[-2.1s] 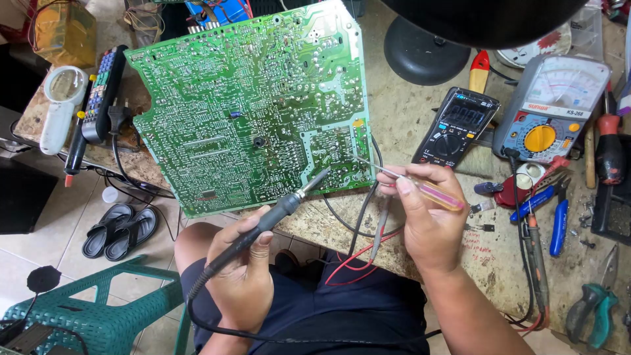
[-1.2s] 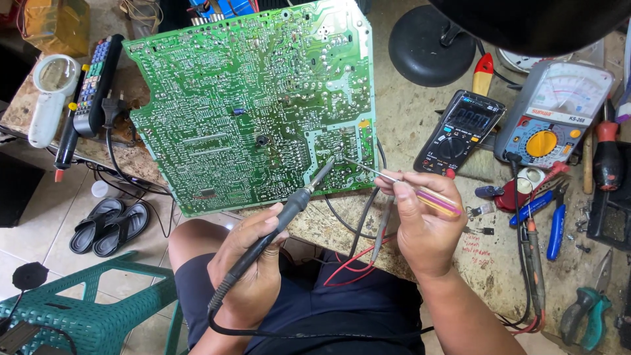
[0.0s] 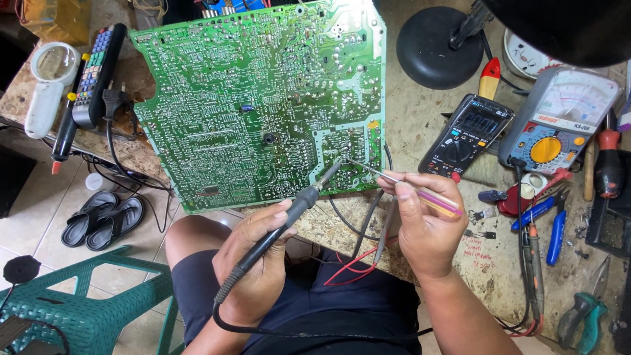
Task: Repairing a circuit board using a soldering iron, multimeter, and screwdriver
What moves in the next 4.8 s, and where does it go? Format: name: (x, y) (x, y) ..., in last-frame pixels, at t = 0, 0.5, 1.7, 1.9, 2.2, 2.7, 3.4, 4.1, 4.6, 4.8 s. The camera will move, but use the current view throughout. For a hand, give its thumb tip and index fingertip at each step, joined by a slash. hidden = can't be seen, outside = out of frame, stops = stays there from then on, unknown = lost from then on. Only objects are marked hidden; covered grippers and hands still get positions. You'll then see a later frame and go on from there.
screwdriver with pink and amber handle: (411, 189) (410, 189) (401, 198) (409, 194) stops
right hand: (403, 188)/(409, 180) (401, 187)/(408, 179) (385, 194)/(398, 187) (398, 193)/(409, 185) stops

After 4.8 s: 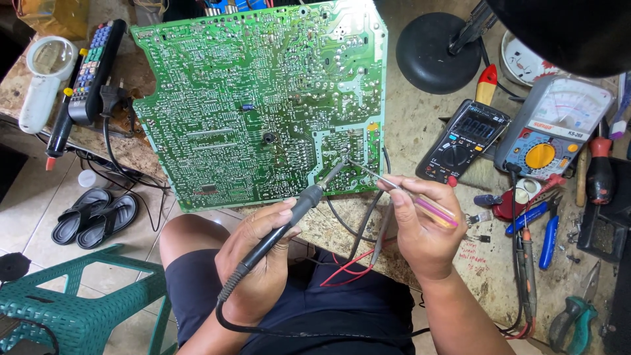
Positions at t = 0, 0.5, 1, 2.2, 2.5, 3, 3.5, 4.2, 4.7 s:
grey and black soldering iron: (284, 222) (284, 222) (284, 221) (283, 225) (284, 225) (284, 225) (283, 225) (279, 227) (274, 234)
screwdriver with pink and amber handle: (407, 195) (408, 194) (407, 195) (406, 201) (406, 200) (406, 198) (405, 197) (419, 198) (427, 213)
left hand: (296, 225)/(289, 219) (296, 224)/(289, 218) (295, 223)/(288, 216) (293, 228)/(289, 222) (297, 227)/(291, 220) (297, 227)/(291, 220) (295, 228)/(290, 220) (290, 229)/(283, 223) (281, 244)/(269, 236)
right hand: (397, 195)/(405, 186) (398, 192)/(408, 185) (396, 193)/(405, 187) (393, 197)/(405, 192) (395, 199)/(403, 192) (396, 193)/(407, 188) (388, 192)/(403, 186) (403, 197)/(421, 189) (408, 215)/(424, 204)

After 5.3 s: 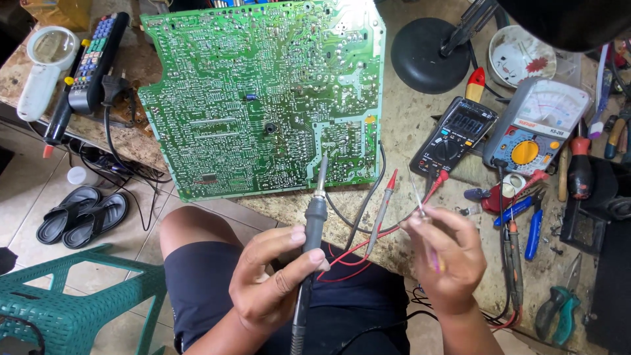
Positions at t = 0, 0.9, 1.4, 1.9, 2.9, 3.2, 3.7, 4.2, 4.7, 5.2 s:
grey and black soldering iron: (312, 247) (445, 258) (473, 237) (473, 237) (416, 205) (415, 205) stops
screwdriver with pink and amber handle: (426, 227) (387, 224) stops
black and yellow desoldering pump: (66, 103) (66, 103) (67, 86) (23, 90) (182, 217) (194, 178) (259, 159) (273, 149) (274, 165) (250, 156)
left hand: (319, 264)/(316, 253) (431, 298)/(435, 280) (63, 115)/(53, 92) (41, 125)/(22, 120) (167, 222)/(216, 233) (215, 189)/(212, 159) (280, 157)/(274, 143) (295, 146)/(289, 137) (273, 172)/(302, 172) (254, 159)/(269, 149)
right hand: (405, 231)/(415, 221) (453, 277)/(451, 290) (473, 262)/(492, 266) (473, 252)/(492, 242) (424, 215)/(422, 198) (422, 214)/(421, 198) stops

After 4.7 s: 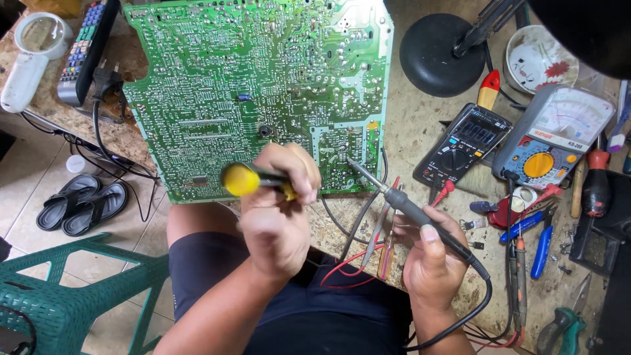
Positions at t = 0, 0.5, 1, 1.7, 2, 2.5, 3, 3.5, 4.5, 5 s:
grey and black soldering iron: (420, 217) (417, 215) (418, 215) (420, 215) (417, 215) (418, 215) (418, 215) (422, 216) (586, 274) (562, 261)
black and yellow desoldering pump: (266, 182) (241, 170) (260, 163) (251, 163) (263, 167) (254, 157) (265, 151) (250, 169) (408, 192) (407, 212)
left hand: (260, 200)/(296, 191) (241, 179)/(261, 164) (277, 161)/(273, 152) (246, 175)/(279, 170) (258, 168)/(287, 186) (273, 154)/(266, 142) (280, 148)/(279, 141) (206, 194)/(276, 187) (426, 236)/(417, 178) (395, 276)/(391, 271)
right hand: (427, 230)/(427, 210) (424, 227)/(423, 208) (425, 226)/(423, 208) (428, 229)/(428, 208) (425, 226)/(424, 207) (425, 226)/(425, 206) (424, 226)/(424, 206) (428, 228)/(429, 207) (598, 307)/(609, 282) (574, 293)/(582, 264)

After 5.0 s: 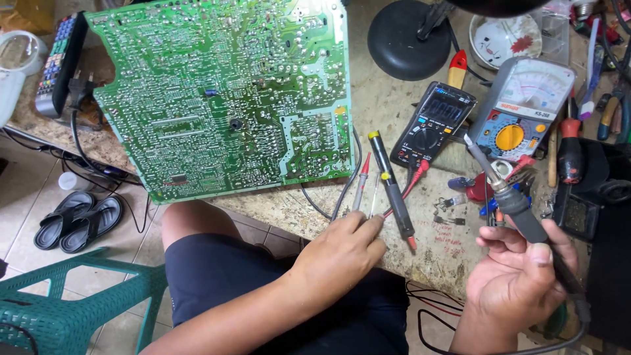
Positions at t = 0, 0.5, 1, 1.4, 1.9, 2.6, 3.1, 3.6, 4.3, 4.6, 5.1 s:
grey and black soldering iron: (528, 223) (512, 203) (413, 183) (405, 184) (402, 184) (401, 182) (402, 182) (404, 182) (413, 183) (476, 201) outside
screwdriver with pink and amber handle: (372, 209) (372, 196) (247, 155) (250, 152) (250, 151) (251, 150) (251, 150) (228, 158) (226, 159) (264, 194) (436, 216)
left hand: (374, 254)/(369, 249) (370, 211)/(374, 188) (237, 153)/(218, 152) (245, 150)/(224, 148) (246, 149)/(225, 147) (246, 149)/(227, 144) (246, 153)/(229, 144) (219, 162)/(197, 156) (220, 165)/(197, 160) (278, 200)/(260, 185) (432, 243)/(437, 206)
right hand: (540, 251)/(548, 224) (522, 230)/(534, 206) (418, 189)/(417, 173) (406, 190)/(406, 176) (404, 189)/(404, 176) (401, 188)/(402, 174) (402, 187)/(402, 174) (407, 188)/(409, 174) (420, 193)/(421, 176) (485, 218)/(487, 196) outside

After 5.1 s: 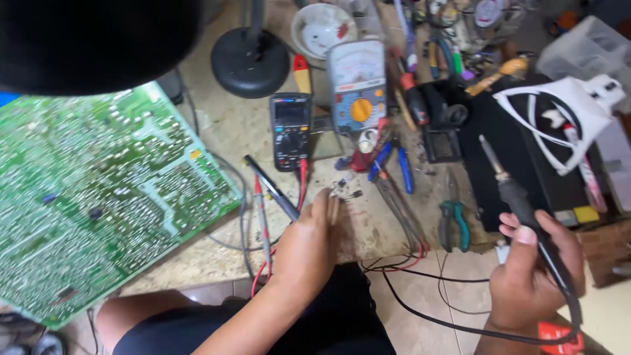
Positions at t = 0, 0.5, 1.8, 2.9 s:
green circuit board: (99, 197) (99, 197) (117, 182) (113, 269)
grey and black soldering iron: (525, 212) (488, 155) hidden hidden
screwdriver with pink and amber handle: (328, 202) hidden (332, 219) hidden
left hand: (338, 227)/(329, 193) (322, 196)/(324, 189) outside outside
right hand: (526, 228)/(539, 215) (478, 151)/(486, 140) (227, 160)/(216, 139) (179, 196)/(190, 190)

